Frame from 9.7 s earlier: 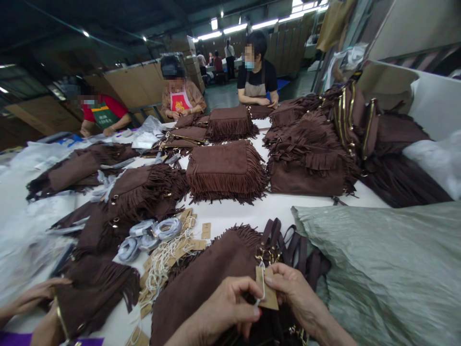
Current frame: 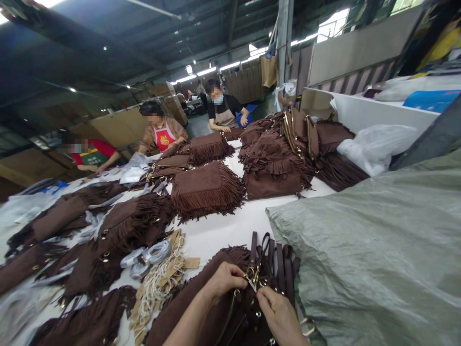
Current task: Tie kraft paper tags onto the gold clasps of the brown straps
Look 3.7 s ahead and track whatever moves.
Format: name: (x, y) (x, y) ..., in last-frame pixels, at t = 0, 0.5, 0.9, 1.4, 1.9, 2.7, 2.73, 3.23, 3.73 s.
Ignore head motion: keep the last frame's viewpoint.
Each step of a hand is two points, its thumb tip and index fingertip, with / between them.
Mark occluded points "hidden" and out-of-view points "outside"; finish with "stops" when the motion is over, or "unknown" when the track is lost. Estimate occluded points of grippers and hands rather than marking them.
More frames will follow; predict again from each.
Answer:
kraft paper tag with white string: (252, 284) (252, 283) (252, 281) (247, 277) (244, 271) (251, 271) (251, 272) (250, 280) (274, 324)
left hand: (246, 285)/(250, 283) (249, 288)/(249, 283) (251, 281)/(248, 283) (237, 265)/(238, 277) (236, 264)/(236, 274) (245, 276)/(252, 277) (246, 276)/(253, 277) (239, 274)/(241, 274) (237, 295)/(239, 293)
right hand: (260, 292)/(258, 307) (260, 287)/(257, 298) (258, 282)/(255, 294) (257, 279)/(254, 281) (248, 274)/(244, 278) (255, 274)/(251, 281) (256, 274)/(251, 281) (254, 285)/(252, 285) (257, 302)/(259, 299)

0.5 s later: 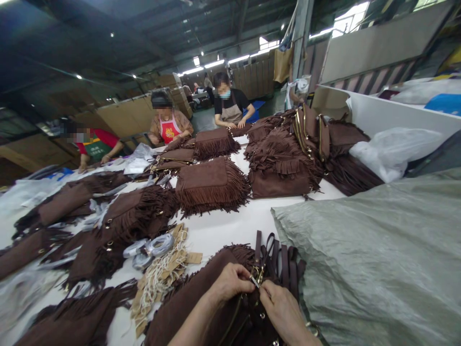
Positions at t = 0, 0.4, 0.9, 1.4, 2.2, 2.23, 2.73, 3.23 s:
kraft paper tag with white string: (256, 283) (255, 281) (251, 277) (248, 271) (256, 271) (256, 273) (255, 280) (280, 328)
left hand: (254, 289)/(254, 284) (256, 281)/(252, 283) (242, 265)/(243, 276) (242, 263)/(241, 274) (250, 276)/(257, 277) (250, 276)/(257, 278) (245, 274)/(247, 274) (242, 296)/(244, 293)
right hand: (264, 288)/(260, 299) (262, 283)/(258, 294) (262, 280)/(258, 282) (253, 274)/(249, 278) (261, 275)/(256, 282) (261, 275)/(255, 281) (259, 286)/(257, 285) (264, 305)/(264, 301)

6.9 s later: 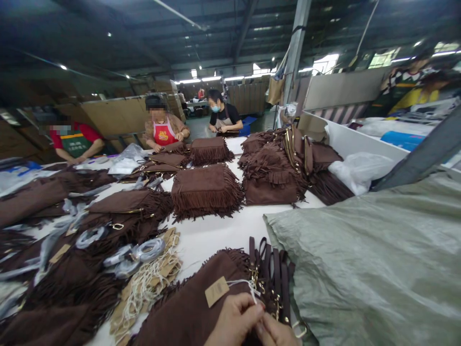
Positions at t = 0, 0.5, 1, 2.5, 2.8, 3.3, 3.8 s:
kraft paper tag with white string: hidden hidden (272, 311) hidden hidden (293, 317) (290, 315)
brown strap with gold clasp: (252, 255) (252, 255) (253, 251) (250, 245) stops
left hand: (260, 304)/(260, 320) (265, 308)/(265, 309) (235, 279)/(242, 282) (246, 289)/(249, 284) (239, 283)/(246, 283) stops

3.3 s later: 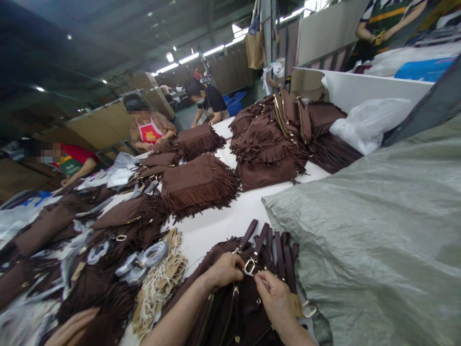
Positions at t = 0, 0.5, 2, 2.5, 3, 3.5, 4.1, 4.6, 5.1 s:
kraft paper tag with white string: (296, 306) (293, 304) (296, 310) (297, 311) (282, 283) (278, 275) stops
left hand: (239, 279)/(247, 275) (239, 278)/(247, 275) (245, 271)/(248, 275) (242, 267)/(246, 270) (239, 258)/(239, 260) (239, 258)/(240, 259) (239, 258)/(240, 259) (243, 268)/(247, 258) (243, 267)/(247, 271)
right hand: (257, 276)/(254, 282) (254, 275)/(252, 285) (255, 275)/(252, 283) (257, 275)/(253, 278) (252, 267)/(246, 268) (251, 265)/(245, 265) (248, 266)/(244, 268) (250, 266)/(246, 271) (251, 267)/(248, 272)

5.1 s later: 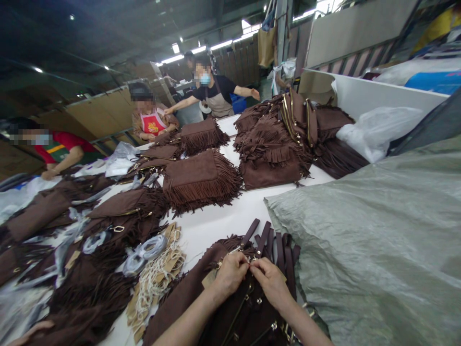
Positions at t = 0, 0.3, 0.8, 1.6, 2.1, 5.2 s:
kraft paper tag with white string: (282, 276) (252, 262) (252, 267) (267, 315) (256, 296) hidden
left hand: (244, 266)/(248, 270) (244, 266)/(249, 270) (250, 270)/(251, 270) (253, 282)/(249, 280) (251, 319)/(247, 319) (179, 276)/(185, 269)
right hand: (253, 266)/(250, 271) (254, 266)/(251, 271) (259, 271)/(254, 275) (263, 300)/(264, 295) (258, 284)/(259, 285) (169, 257)/(178, 258)

